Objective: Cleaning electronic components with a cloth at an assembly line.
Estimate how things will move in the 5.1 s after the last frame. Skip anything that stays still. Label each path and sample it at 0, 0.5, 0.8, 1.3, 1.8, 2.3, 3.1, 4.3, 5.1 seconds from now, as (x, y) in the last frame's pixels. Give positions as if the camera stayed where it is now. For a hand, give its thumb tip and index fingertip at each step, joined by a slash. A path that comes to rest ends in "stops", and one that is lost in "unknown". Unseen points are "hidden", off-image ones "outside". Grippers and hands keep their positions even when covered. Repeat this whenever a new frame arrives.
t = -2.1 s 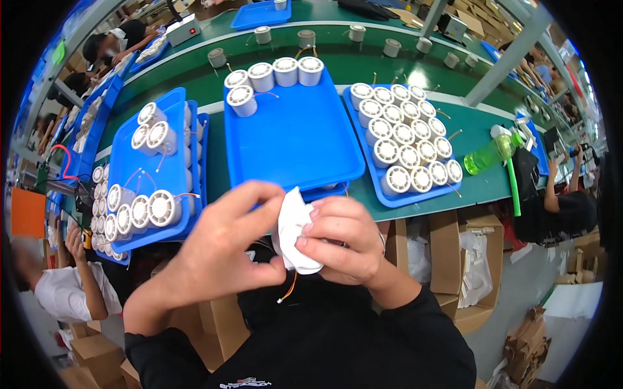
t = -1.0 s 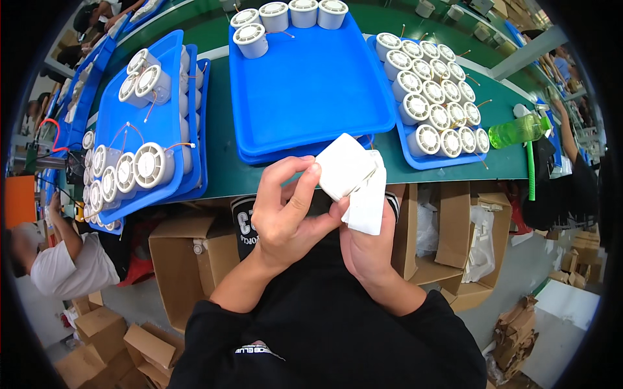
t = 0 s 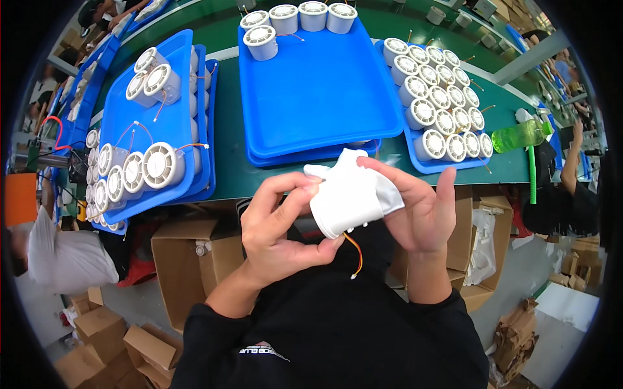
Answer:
white cleaning cloth: (375, 185) (416, 185) (390, 179) (391, 182) (413, 195) (416, 201) (429, 203) (333, 242) (343, 231)
white cylindrical component with wires: (346, 204) (351, 168) (384, 208) (387, 221) (374, 212) (370, 205) (368, 201) (312, 226) (293, 225)
left hand: (335, 229)/(323, 184) (329, 197)/(328, 174) (347, 223)/(369, 226) (358, 253)/(361, 193) (355, 245)/(351, 184) (360, 236)/(351, 179) (356, 229)/(348, 180) (303, 250)/(292, 207) (281, 247)/(274, 204)
right hand: (458, 165)/(363, 161) (481, 194)/(435, 165) (423, 211)/(391, 172) (391, 248)/(406, 187) (413, 251)/(420, 187) (384, 221)/(398, 209) (430, 215)/(439, 195) (329, 237)/(329, 224) (347, 230)/(335, 215)

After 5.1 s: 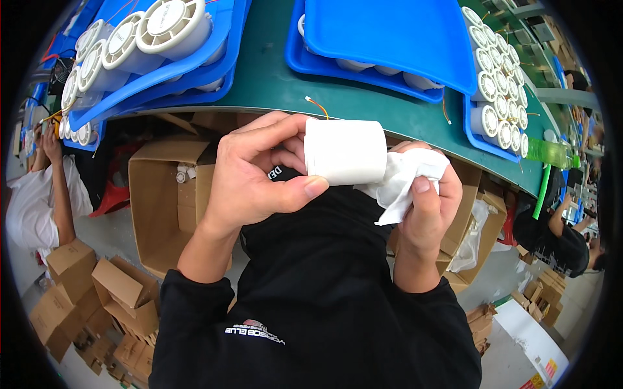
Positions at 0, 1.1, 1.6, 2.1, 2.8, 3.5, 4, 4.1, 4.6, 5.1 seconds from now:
white cleaning cloth: (406, 178) (221, 183) (217, 183) (223, 203) (274, 210) (457, 182) (388, 275) (365, 273) (357, 149) (355, 139)
white cylindrical component with wires: (345, 153) (73, 228) (98, 211) hidden hidden hidden hidden hidden hidden hidden
white cylindrical component with wires: outside outside outside outside outside outside (343, 244) (338, 240) (329, 186) (337, 171)
left hand: (320, 181)/(320, 119) (81, 246)/(72, 231) (105, 221)/(99, 215) (181, 129)/(172, 127) outside unknown
right hand: (415, 177)/(399, 154) (228, 166)/(226, 165) (222, 171)/(217, 165) (231, 202)/(228, 198) (294, 220)/(285, 211) (453, 248)/(452, 162) (386, 287)/(384, 256) (424, 275)/(372, 241) (370, 202)/(338, 158) (329, 208)/(364, 143)

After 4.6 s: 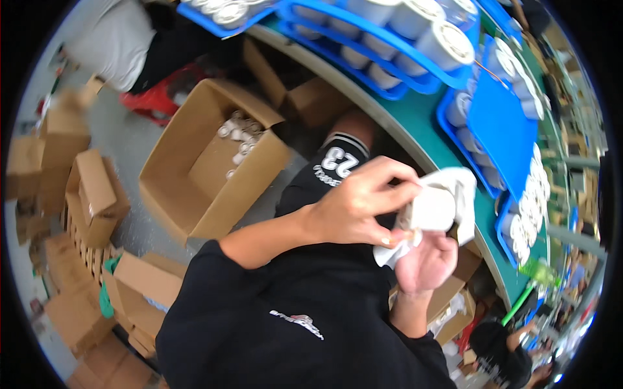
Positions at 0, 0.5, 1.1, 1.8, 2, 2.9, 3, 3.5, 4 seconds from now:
white cleaning cloth: (458, 194) (454, 188) (460, 188) (459, 194) (453, 202) (434, 206) (451, 214) (464, 228) (463, 195)
white cylindrical component with wires: (428, 209) (432, 203) (445, 223) (443, 228) (437, 229) (415, 235) (416, 227) (428, 198) (436, 180)
left hand: (402, 226)/(419, 191) (414, 213)/(428, 176) (426, 236)/(446, 199) (422, 240)/(449, 204) (420, 238)/(444, 203) (401, 240)/(426, 213) (401, 239)/(420, 205) (421, 218)/(423, 175) (418, 160)/(439, 173)
right hand: (448, 233)/(438, 194) (417, 224)/(456, 194) (456, 234)/(472, 201) (442, 229)/(469, 203) (453, 225)/(465, 204) (456, 217)/(448, 209) (472, 220)/(465, 210) (456, 239)/(474, 233) (463, 200)/(470, 196)

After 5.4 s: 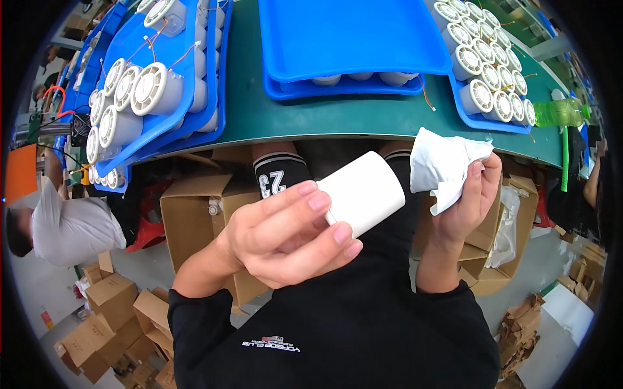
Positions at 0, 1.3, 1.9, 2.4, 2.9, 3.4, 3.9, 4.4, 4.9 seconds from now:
white cleaning cloth: (445, 165) (460, 108) (466, 115) (473, 125) (465, 139) (467, 137) (463, 137) (439, 152) (425, 161)
white cylindrical component with wires: (361, 194) (403, 104) (417, 107) (443, 61) outside outside outside outside outside
left hand: (341, 224)/(350, 229) (378, 130)/(427, 135) (408, 144)/(433, 135) (395, 91)/(416, 49) outside outside/(362, 2) outside outside outside
right hand: (479, 168)/(475, 148) (457, 102)/(471, 92) (464, 115)/(480, 103) (489, 125)/(485, 113) (479, 134)/(479, 123) (481, 134)/(484, 121) (479, 131)/(479, 120) (450, 143)/(452, 135) (437, 147)/(438, 140)

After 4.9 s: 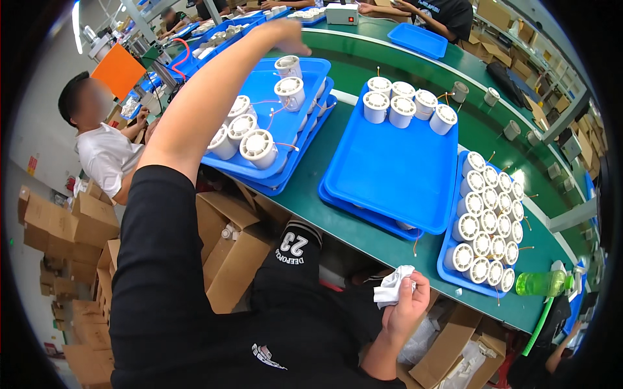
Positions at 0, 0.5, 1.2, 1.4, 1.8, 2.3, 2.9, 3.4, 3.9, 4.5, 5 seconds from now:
white cleaning cloth: (393, 286) (378, 279) (371, 274) (374, 293) (374, 273) (374, 234) (374, 267) (439, 290) (403, 299) (373, 307) (411, 275)
white cylindrical component with wires: (288, 68) (283, 53) (347, 286) (344, 302) (358, 258) (351, 236) (348, 241) (373, 258) (382, 280) (378, 275) (383, 264)
left hand: (311, 53)/(296, 44) (290, 50)/(282, 41) (332, 290)/(352, 265) (318, 306)/(341, 283) (331, 275)/(340, 244) (342, 264)/(347, 235) (340, 268)/(337, 222) (351, 262)/(354, 259) (360, 267)/(373, 271) (353, 279)/(387, 229) (362, 278)/(387, 243)
right hand: (406, 280)/(410, 276) (390, 273)/(395, 270) (370, 283)/(377, 274) (376, 277)/(368, 272) (385, 271)/(371, 246) (360, 274)/(362, 248) (375, 279)/(375, 249) (433, 312)/(449, 281) (375, 311)/(404, 280) (371, 301)/(378, 299) (384, 286)/(415, 263)

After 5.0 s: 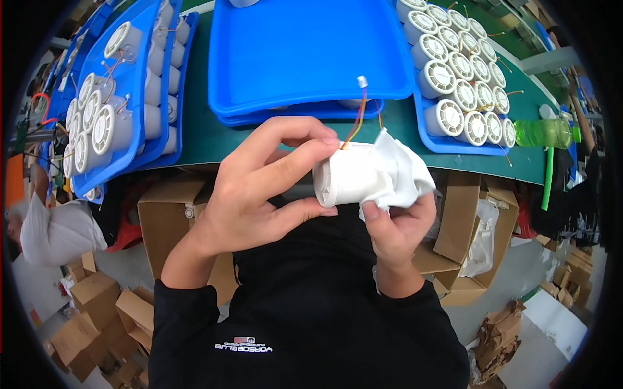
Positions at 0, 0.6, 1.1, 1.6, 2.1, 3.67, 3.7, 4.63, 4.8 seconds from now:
white cleaning cloth: (399, 173) (428, 162) (380, 162) (362, 179) (341, 180) (343, 182) (344, 183) (362, 195) (360, 196)
white cylindrical component with wires: (350, 175) (331, 156) (330, 169) (325, 189) (315, 187) (310, 195) (309, 195) (309, 201) (308, 203)
left hand: (329, 209)/(339, 145) (322, 198)/(303, 125) (321, 207)/(304, 141) (317, 224)/(316, 162) (309, 223)/(304, 159) (301, 226)/(297, 166) (300, 227)/(295, 166) (294, 238)/(288, 168) (292, 242)/(289, 169)
right hand: (367, 206)/(396, 152) (428, 172)/(437, 143) (370, 199)/(370, 172) (356, 203)/(355, 187) (344, 200)/(346, 199) (332, 200)/(323, 190) (333, 201)/(323, 190) (362, 209)/(343, 189) (365, 215)/(347, 192)

